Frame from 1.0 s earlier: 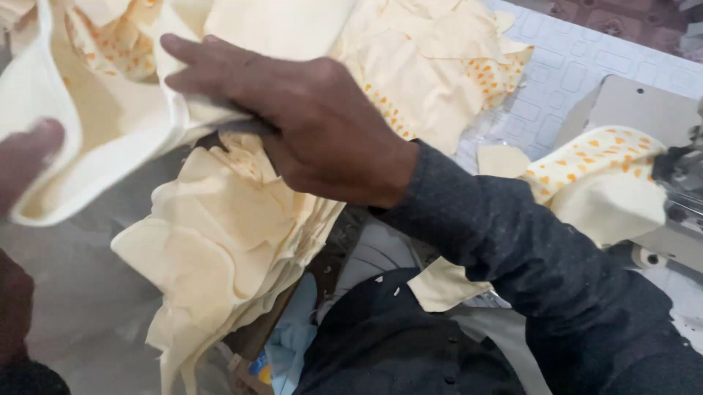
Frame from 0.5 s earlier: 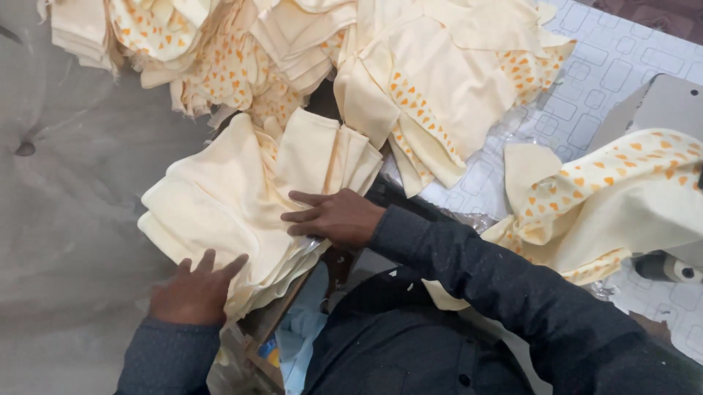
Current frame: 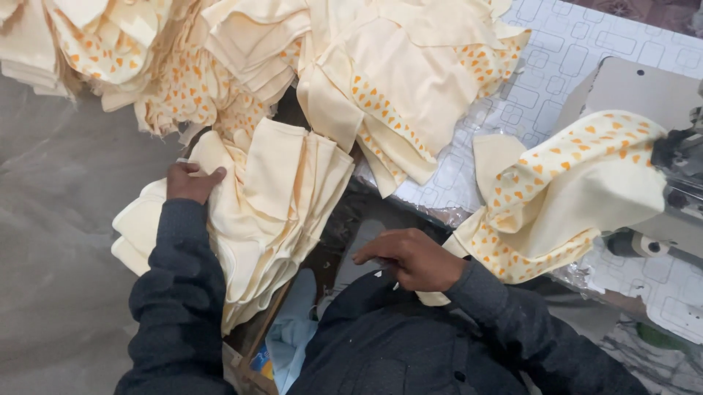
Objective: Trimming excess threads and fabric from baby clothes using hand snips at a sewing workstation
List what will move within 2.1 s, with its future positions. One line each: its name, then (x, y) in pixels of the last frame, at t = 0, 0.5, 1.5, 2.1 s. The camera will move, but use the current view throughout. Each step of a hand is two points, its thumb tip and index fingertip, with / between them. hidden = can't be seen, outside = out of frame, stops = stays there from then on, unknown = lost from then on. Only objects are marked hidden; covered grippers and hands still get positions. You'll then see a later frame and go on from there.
cream baby garment with white edging: (236, 203) (235, 186) stops
left hand: (211, 169)/(186, 171) (335, 205)/(327, 183) (470, 257)/(467, 250) (462, 238)/(476, 239)
right hand: (381, 258)/(355, 262) (426, 281)/(410, 266) (689, 244)/(694, 236) (656, 273)/(661, 264)

